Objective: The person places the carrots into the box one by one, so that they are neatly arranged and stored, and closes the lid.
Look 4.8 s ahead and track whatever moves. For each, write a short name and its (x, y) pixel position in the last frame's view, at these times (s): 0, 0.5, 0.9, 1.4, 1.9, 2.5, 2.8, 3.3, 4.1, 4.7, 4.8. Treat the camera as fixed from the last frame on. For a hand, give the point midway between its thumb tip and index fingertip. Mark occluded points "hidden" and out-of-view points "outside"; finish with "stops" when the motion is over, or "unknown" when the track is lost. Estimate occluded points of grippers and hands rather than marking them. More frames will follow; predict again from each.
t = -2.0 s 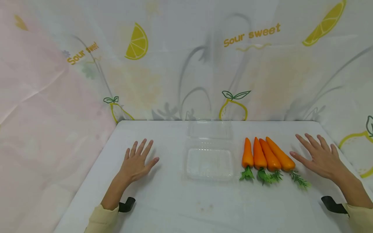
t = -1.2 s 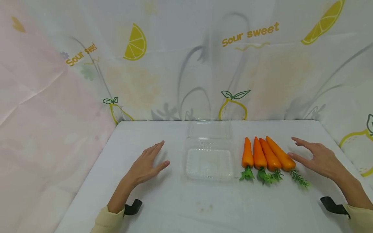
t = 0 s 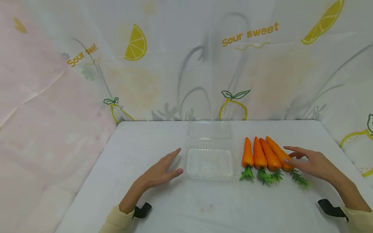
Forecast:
long light-orange carrot: (282, 155) (282, 156) (283, 155) (289, 152) (294, 150) (298, 155) (301, 157) (301, 158) (300, 158) stops
right hand: (283, 156) (282, 157) (284, 157) (291, 155) (299, 153) (305, 152) (305, 154) (303, 152) (303, 149) (300, 151) (298, 151)

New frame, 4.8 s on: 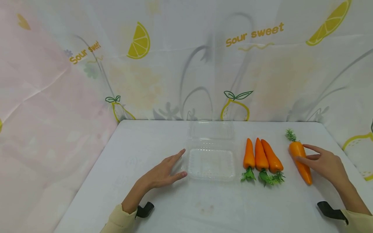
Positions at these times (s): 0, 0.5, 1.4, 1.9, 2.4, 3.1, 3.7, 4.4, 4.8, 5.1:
long light-orange carrot: (301, 161) (296, 157) (279, 150) (265, 148) (250, 148) (233, 150) (221, 155) (214, 162) (212, 166) (212, 169)
right hand: (301, 153) (294, 148) (277, 142) (262, 139) (245, 140) (226, 143) (213, 148) (204, 158) (202, 163) (201, 168)

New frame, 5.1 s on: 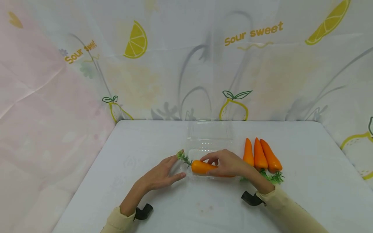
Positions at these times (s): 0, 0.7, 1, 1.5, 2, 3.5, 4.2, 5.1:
right hand: (200, 169) (201, 171) (202, 171) (203, 171) (214, 157) (259, 150) (265, 155) (272, 157)

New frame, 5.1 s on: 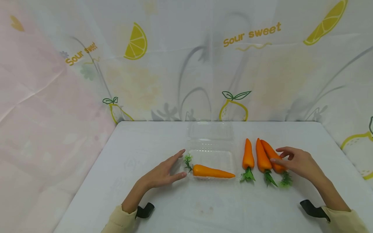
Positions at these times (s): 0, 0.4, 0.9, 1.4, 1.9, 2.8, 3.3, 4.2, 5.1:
glossy dark-orange carrot: (274, 157) (276, 157) (280, 157) (284, 156) (287, 155) (289, 158) (291, 160) (290, 159) (287, 160)
right hand: (272, 157) (276, 158) (280, 158) (284, 157) (288, 157) (292, 158) (295, 159) (291, 150) (283, 153)

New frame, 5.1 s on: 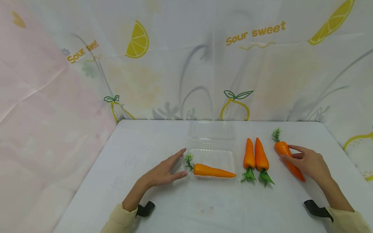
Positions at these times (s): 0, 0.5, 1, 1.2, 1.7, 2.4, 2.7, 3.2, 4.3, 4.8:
glossy dark-orange carrot: (289, 161) (289, 159) (285, 156) (281, 155) (268, 152) (243, 151) (237, 152) (228, 152) (215, 159) (215, 162)
right hand: (284, 153) (284, 152) (280, 149) (276, 148) (262, 146) (236, 146) (230, 147) (220, 148) (207, 157) (205, 161)

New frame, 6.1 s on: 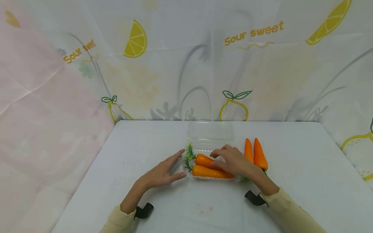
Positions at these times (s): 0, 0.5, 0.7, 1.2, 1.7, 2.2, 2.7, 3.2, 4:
orange carrot with broad leaves: (259, 156) (259, 156) (259, 156) (259, 156) (259, 156) (259, 156) (260, 156) (262, 156) (267, 157)
right hand: (208, 162) (218, 153) (224, 150) (236, 148) (246, 149) (252, 152) (255, 155) (258, 157) (265, 158)

